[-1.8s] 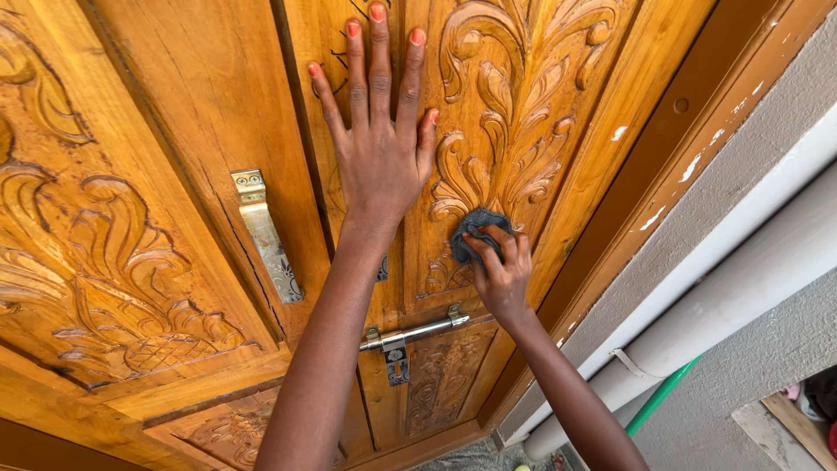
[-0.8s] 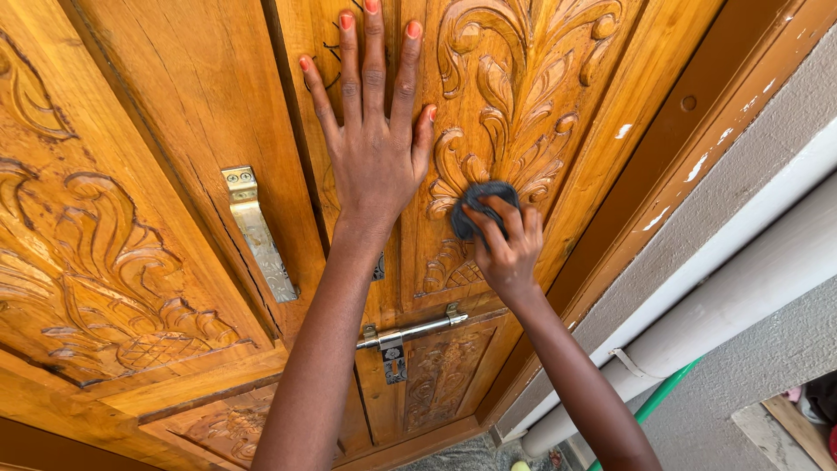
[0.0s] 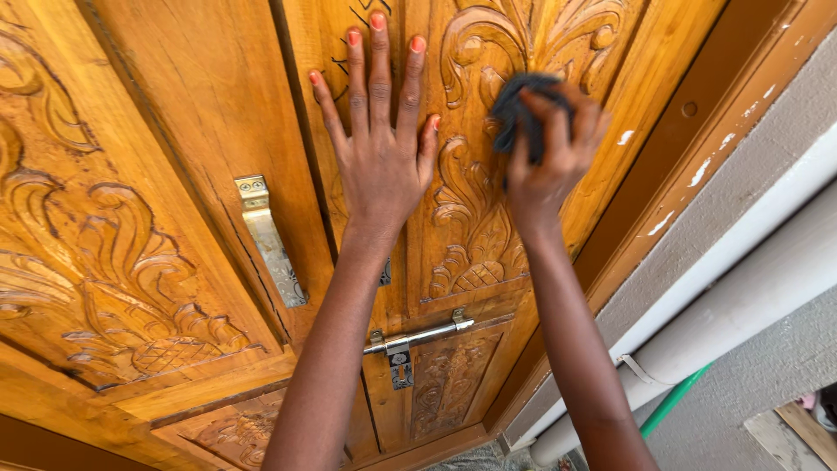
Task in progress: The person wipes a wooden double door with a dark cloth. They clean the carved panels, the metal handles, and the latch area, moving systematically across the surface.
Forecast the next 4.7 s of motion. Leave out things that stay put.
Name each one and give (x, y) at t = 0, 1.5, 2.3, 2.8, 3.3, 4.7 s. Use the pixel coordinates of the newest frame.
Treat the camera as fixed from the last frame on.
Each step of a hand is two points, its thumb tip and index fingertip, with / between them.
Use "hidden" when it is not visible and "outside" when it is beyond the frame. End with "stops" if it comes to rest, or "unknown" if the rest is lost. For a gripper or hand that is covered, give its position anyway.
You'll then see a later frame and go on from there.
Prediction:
dark grey cloth: (530, 118) (447, 2) (441, 145) hidden hidden outside
left hand: (433, 117)/(410, 57) (359, 119)/(348, 60) (352, 133)/(354, 58) (358, 135)/(351, 56) (365, 124)/(351, 67) (294, 52)/outside
right hand: (526, 125)/(528, 104) outside (427, 162)/(414, 137) unknown

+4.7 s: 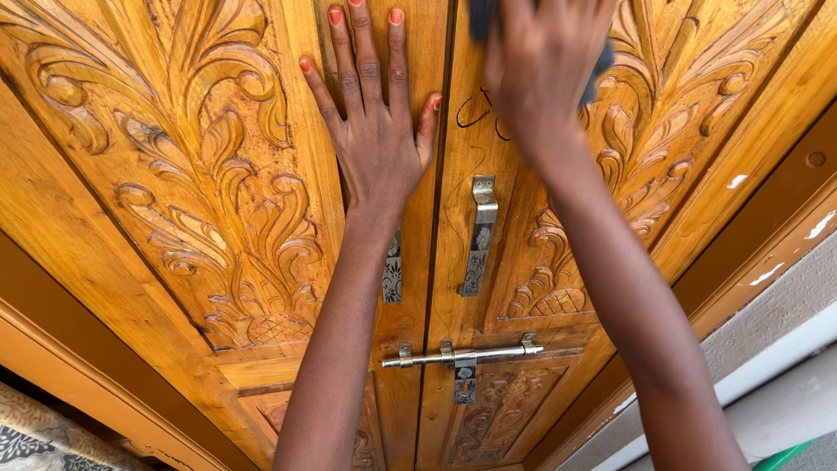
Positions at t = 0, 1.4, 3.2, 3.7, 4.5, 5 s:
dark grey cloth: (530, 33) (517, 43) (524, 109) (510, 124) (489, 146) (481, 82)
right hand: (512, 27)/(512, 0) (508, 34)/outside (521, 111)/(504, 92) unknown

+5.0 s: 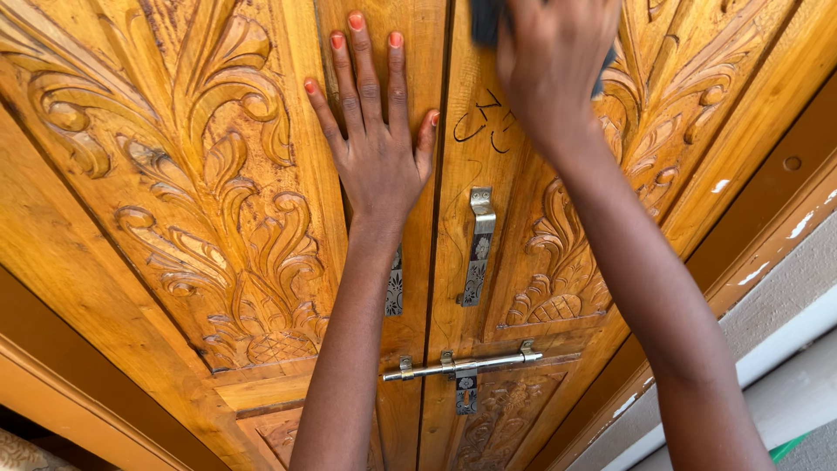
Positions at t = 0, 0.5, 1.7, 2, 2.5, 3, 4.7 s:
dark grey cloth: (478, 99) (466, 17) (443, 29) (425, 148) (419, 32) hidden (442, 50)
left hand: (438, 102)/(392, 50) (387, 105)/(373, 56) (327, 79)/(322, 53) (336, 66)/(310, 42) (326, 66)/outside (300, 65)/(276, 4) (338, 85)/(280, 21)

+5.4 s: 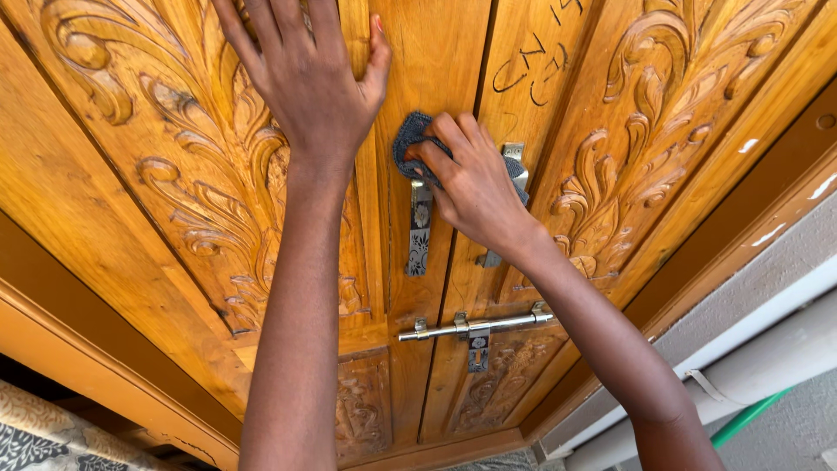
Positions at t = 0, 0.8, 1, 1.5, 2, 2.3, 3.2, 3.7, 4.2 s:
dark grey cloth: (438, 153) (432, 239) (435, 237) (436, 209) (428, 181) (432, 233) (430, 211) (428, 251) (533, 169)
left hand: (363, 36)/outside (370, 55)/(324, 17) (383, 103)/(357, 79) (400, 178)/(395, 200) (394, 154)/(396, 193) (413, 163)/(400, 192) (424, 179)/(397, 197) (426, 180)/(395, 200) (439, 180)/(399, 186)
right hand: (436, 177)/(419, 150) (429, 252)/(420, 243) (432, 254)/(421, 241) (428, 219)/(428, 200) (416, 191)/(422, 175) (417, 245)/(423, 234) (417, 223)/(424, 212) (418, 268)/(422, 256) (516, 177)/(524, 160)

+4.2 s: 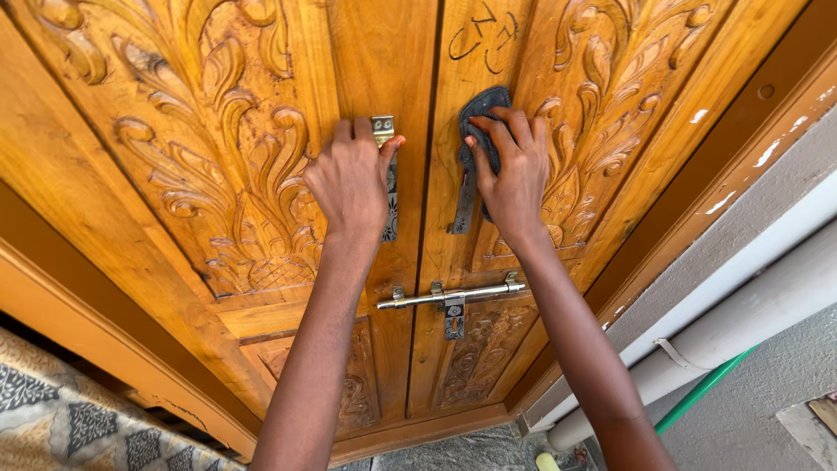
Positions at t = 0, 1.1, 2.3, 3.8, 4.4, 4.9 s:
dark grey cloth: (487, 133) (477, 217) (504, 210) (547, 15) (538, 16) outside
left hand: (398, 144)/(360, 149) (468, 159)/(461, 177) (460, 186)/(458, 191) (478, 143)/(454, 118) (480, 147)/(456, 131) (480, 153)/(459, 137)
right hand: (471, 142)/(477, 125) (466, 230)/(469, 218) (486, 209)/(478, 201) outside (525, 17)/outside outside

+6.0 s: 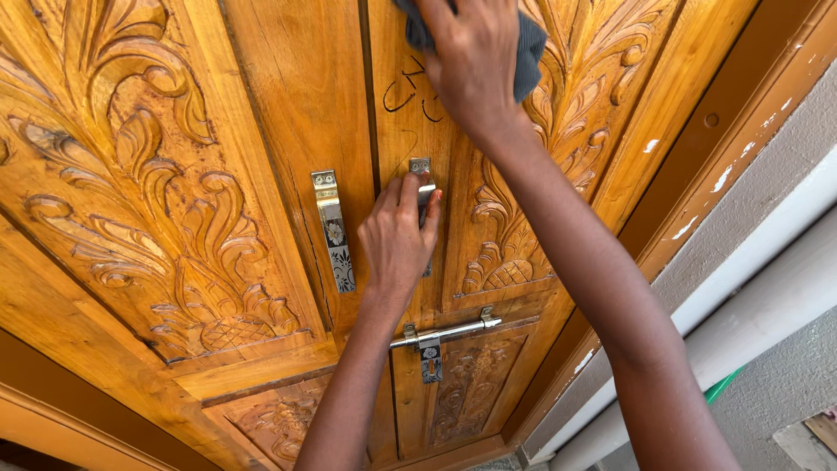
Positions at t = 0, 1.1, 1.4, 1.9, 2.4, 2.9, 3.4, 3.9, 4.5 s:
dark grey cloth: (481, 39) (503, 26) (505, 54) (495, 213) (502, 196) (544, 32) (505, 162) (513, 209) hidden
left hand: (431, 193)/(417, 185) (435, 192)/(417, 181) (437, 189)/(417, 179) (441, 181)/(434, 160) (437, 184)/(445, 139) (433, 183)/(440, 152) (433, 183)/(435, 165) (460, 160)/(436, 150) (444, 158)/(460, 131)
right hand: (447, 41)/outside (485, 25)/outside (492, 67)/(485, 39) (485, 222)/(468, 212) (484, 199)/(474, 190) (527, 23)/outside (469, 181)/(470, 157) (480, 226)/(492, 223) unknown

